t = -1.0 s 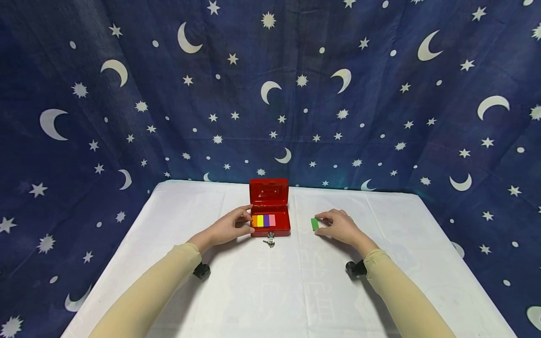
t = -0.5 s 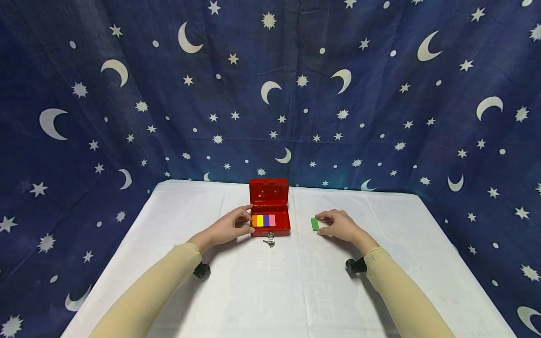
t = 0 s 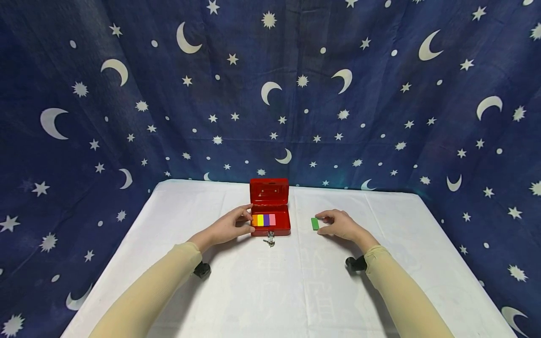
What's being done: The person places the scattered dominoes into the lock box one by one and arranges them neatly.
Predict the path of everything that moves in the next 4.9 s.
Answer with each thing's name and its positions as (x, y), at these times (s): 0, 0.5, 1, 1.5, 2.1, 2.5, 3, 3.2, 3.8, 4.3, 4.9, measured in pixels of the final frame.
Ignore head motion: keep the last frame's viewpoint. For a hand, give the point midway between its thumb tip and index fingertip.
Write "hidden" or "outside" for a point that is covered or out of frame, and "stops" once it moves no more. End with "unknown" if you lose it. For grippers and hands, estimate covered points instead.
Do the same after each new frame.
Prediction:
green domino: (315, 223) (315, 223) (315, 223) (315, 223) (315, 223) (315, 223) (315, 224) (315, 224) (313, 221) (307, 217) (298, 215)
right hand: (319, 225) (319, 226) (319, 225) (319, 225) (318, 225) (319, 225) (319, 226) (319, 226) (316, 223) (310, 219) (301, 217)

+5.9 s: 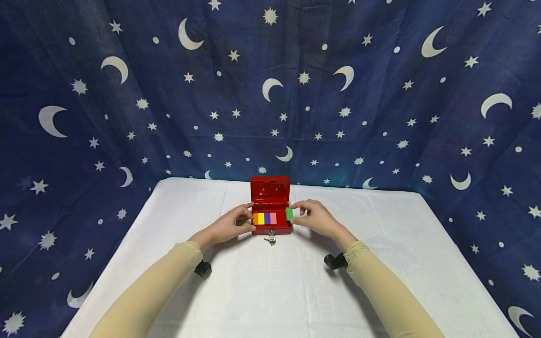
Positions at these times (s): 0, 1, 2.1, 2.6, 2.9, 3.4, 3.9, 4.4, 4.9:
green domino: (289, 214) (282, 213) (279, 215) stops
right hand: (292, 216) (286, 214) (283, 217) stops

